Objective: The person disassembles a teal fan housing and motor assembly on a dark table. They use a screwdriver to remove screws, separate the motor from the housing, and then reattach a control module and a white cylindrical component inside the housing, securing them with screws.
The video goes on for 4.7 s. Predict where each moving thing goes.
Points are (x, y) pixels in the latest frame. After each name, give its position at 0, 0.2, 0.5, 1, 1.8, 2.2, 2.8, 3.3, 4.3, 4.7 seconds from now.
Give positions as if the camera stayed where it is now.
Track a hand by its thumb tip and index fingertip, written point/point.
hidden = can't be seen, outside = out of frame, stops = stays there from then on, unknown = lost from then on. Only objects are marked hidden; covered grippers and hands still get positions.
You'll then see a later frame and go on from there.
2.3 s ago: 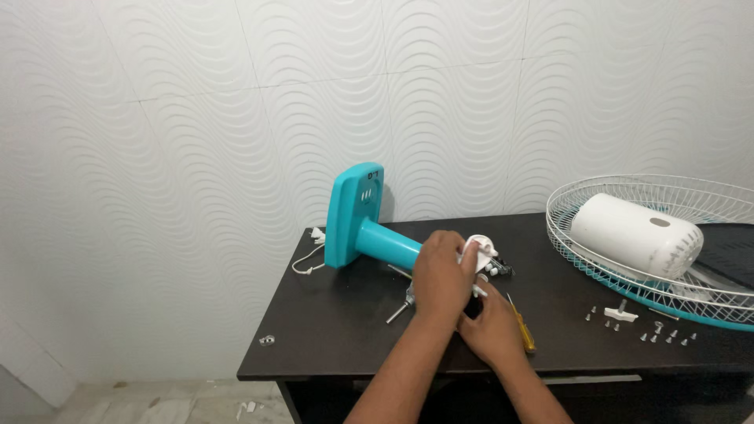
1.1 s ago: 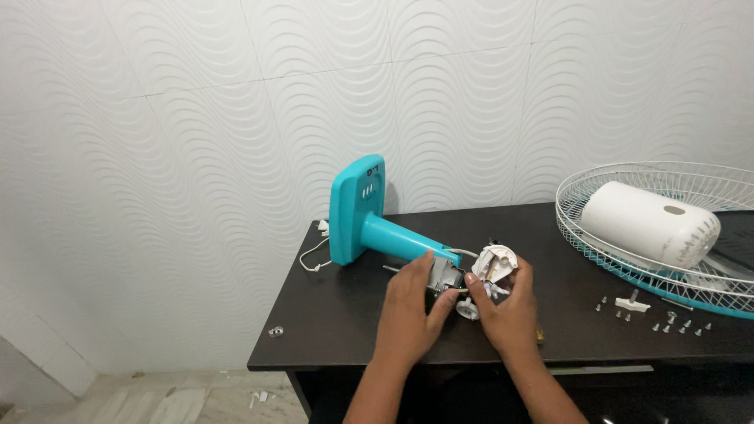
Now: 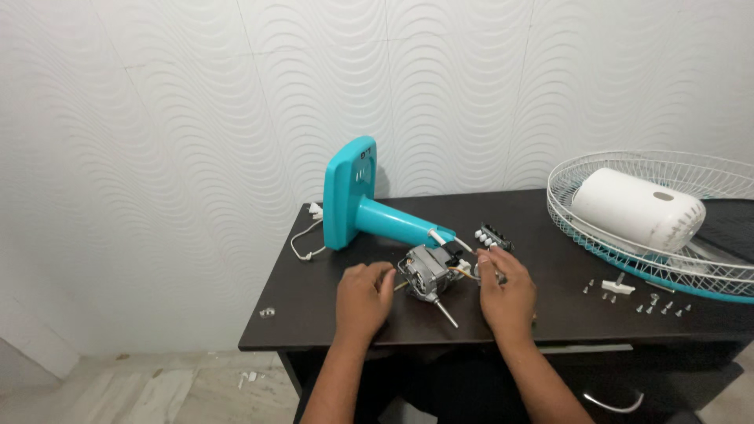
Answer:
white plastic neck bracket: (485, 271) (488, 272) (493, 273) (460, 265) stops
left hand: (393, 273)/(390, 268) (378, 269)/(370, 267) (384, 269)/(378, 275) (369, 253)/(379, 291) (427, 263)/(424, 236) (420, 265)/(423, 246) (418, 269)/(410, 245) (414, 262)/(408, 246) (406, 256)/(378, 250) (404, 255)/(379, 249)
right hand: (483, 256)/(481, 250) (486, 261)/(480, 254) (485, 269)/(485, 257) (449, 311)/(458, 323) (462, 305)/(464, 312) (465, 293)/(466, 310) (419, 343)/(428, 312) (407, 337)/(412, 322) (431, 303)/(434, 335) (457, 321)/(449, 298)

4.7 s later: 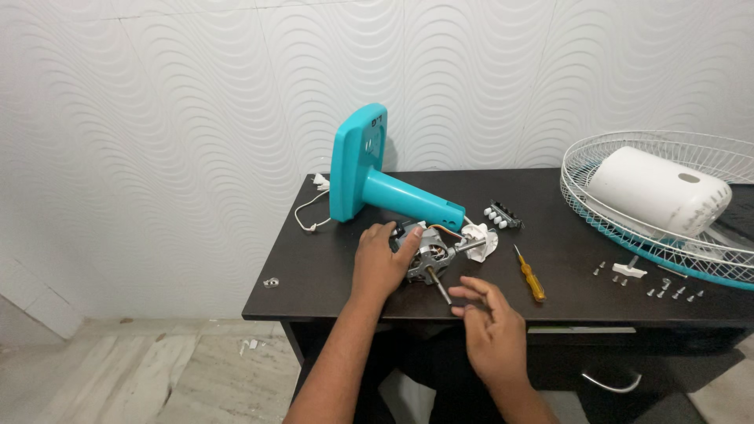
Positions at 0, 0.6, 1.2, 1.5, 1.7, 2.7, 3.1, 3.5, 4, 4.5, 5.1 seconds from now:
right hand: (470, 301)/(463, 278) (441, 309)/(447, 303) (436, 315)/(445, 311) (438, 317)/(447, 318) (443, 305)/(434, 327) (441, 323)/(447, 316) (445, 312)/(432, 332) (438, 331)/(448, 315) (445, 311)/(439, 326) (437, 326)/(439, 313) (441, 317)/(448, 322)

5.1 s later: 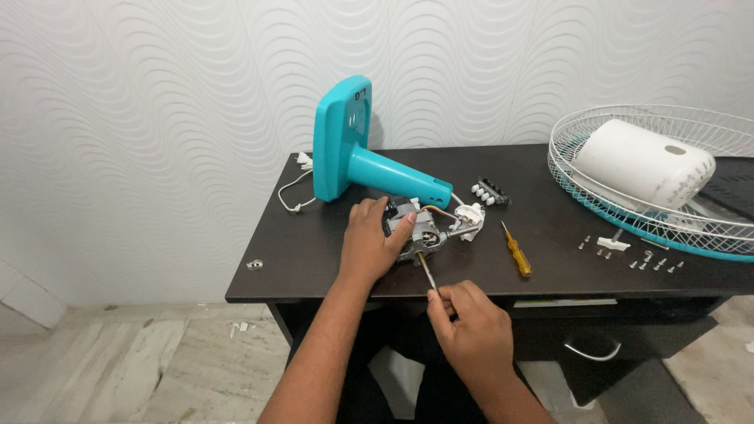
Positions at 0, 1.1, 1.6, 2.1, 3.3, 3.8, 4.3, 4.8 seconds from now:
white plastic neck bracket: (469, 220) (469, 220) (469, 220) (469, 220) (475, 205) (483, 206) (477, 213) (489, 226)
yellow-handled screwdriver: (517, 253) (517, 253) (525, 244) (516, 240) (504, 202) (525, 197) (515, 204) (547, 203)
left hand: (412, 217)/(384, 200) (411, 219)/(386, 202) (410, 216)/(385, 202) (411, 217)/(385, 201) (398, 211)/(372, 206) (398, 210)/(375, 205) (400, 212)/(379, 204) (396, 208)/(369, 199)
right hand: (431, 294)/(439, 299) (509, 247)/(531, 232) (506, 250)/(527, 236) (514, 253)/(526, 247) (483, 208)/(483, 197) (498, 202)/(491, 195) (490, 210)/(485, 199) (529, 198)/(528, 190)

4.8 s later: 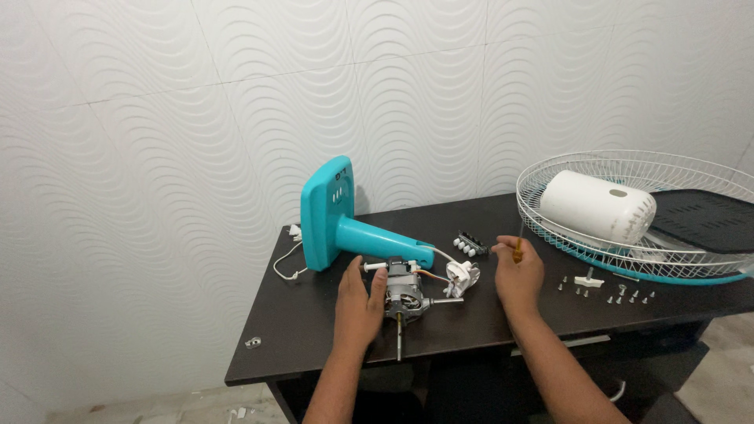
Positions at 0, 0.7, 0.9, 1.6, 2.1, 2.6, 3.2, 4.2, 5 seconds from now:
teal fan base housing: (337, 223) (337, 223) (337, 223) (337, 223) (337, 223) (337, 223) (331, 215) (335, 237) (339, 238)
grey metal fan motor: (402, 291) (410, 293) (410, 293) (412, 296) (431, 291) (472, 235) stops
yellow-handled screwdriver: (518, 250) (525, 247) (493, 265) (499, 251) stops
black switch module with white buttons: (470, 244) (470, 244) (470, 244) (470, 244) (470, 244) (470, 244) (459, 215) (436, 321) (483, 289)
left hand: (382, 269)/(357, 261) (380, 270)/(366, 264) (385, 274)/(366, 264) (384, 282)/(374, 266) (398, 290)/(383, 259) (378, 261)/(353, 231) (326, 252)/(308, 259) (330, 288)/(320, 271) (349, 290)/(339, 295)
right hand: (501, 246)/(500, 239) (508, 266)/(511, 249) (500, 258)/(505, 249) (443, 312)/(443, 278) (448, 325)/(448, 306) (477, 235)/(479, 225) (461, 221)/(468, 196) (440, 315)/(443, 265) (484, 278)/(482, 266)

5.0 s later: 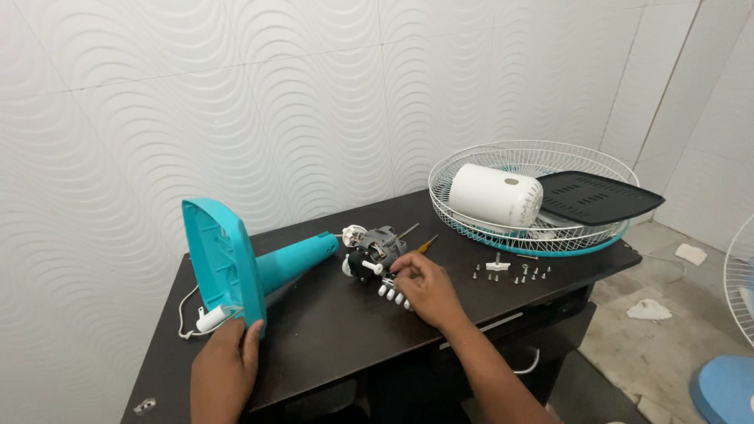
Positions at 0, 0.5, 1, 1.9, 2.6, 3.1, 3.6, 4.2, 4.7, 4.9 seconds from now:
teal fan base housing: (238, 266) (261, 267) (247, 267) (302, 285) (304, 277) (302, 281) stops
black switch module with white buttons: (397, 292) (388, 285) (402, 272) (408, 256) (327, 271) (289, 251) (283, 250) (281, 246) (277, 248) (273, 248)
left hand: (257, 323)/(247, 330) (323, 312)/(309, 320) (240, 301)/(223, 287) (275, 313)/(263, 319) (261, 299)/(227, 284) (254, 253)/(250, 233) (282, 261)/(271, 250) (277, 260)/(267, 262) stops
right hand: (398, 280)/(395, 268) (392, 278)/(386, 257) (398, 267)/(404, 259) (417, 248)/(424, 235) (348, 292)/(345, 270) (311, 268)/(320, 245) (318, 261)/(337, 238) (326, 246)/(331, 240) (331, 247)/(347, 239) (319, 241)/(359, 202)

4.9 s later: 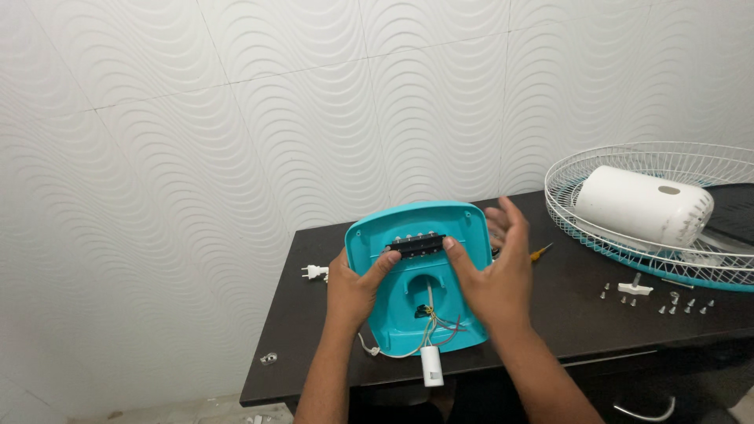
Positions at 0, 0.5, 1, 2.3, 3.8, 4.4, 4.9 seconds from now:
teal fan base housing: (418, 278) (418, 278) (416, 280) (425, 289) (432, 291) stops
left hand: (397, 252)/(385, 251) (396, 251)/(385, 250) (398, 258)/(386, 251) (428, 262)/(433, 232) (437, 266)/(438, 239) stops
right hand: (447, 240)/(493, 206) (440, 249)/(453, 241) (438, 251)/(450, 243) (447, 259)/(456, 249) (706, 357)/(723, 336) (704, 310)/(702, 292) (699, 310)/(691, 293)

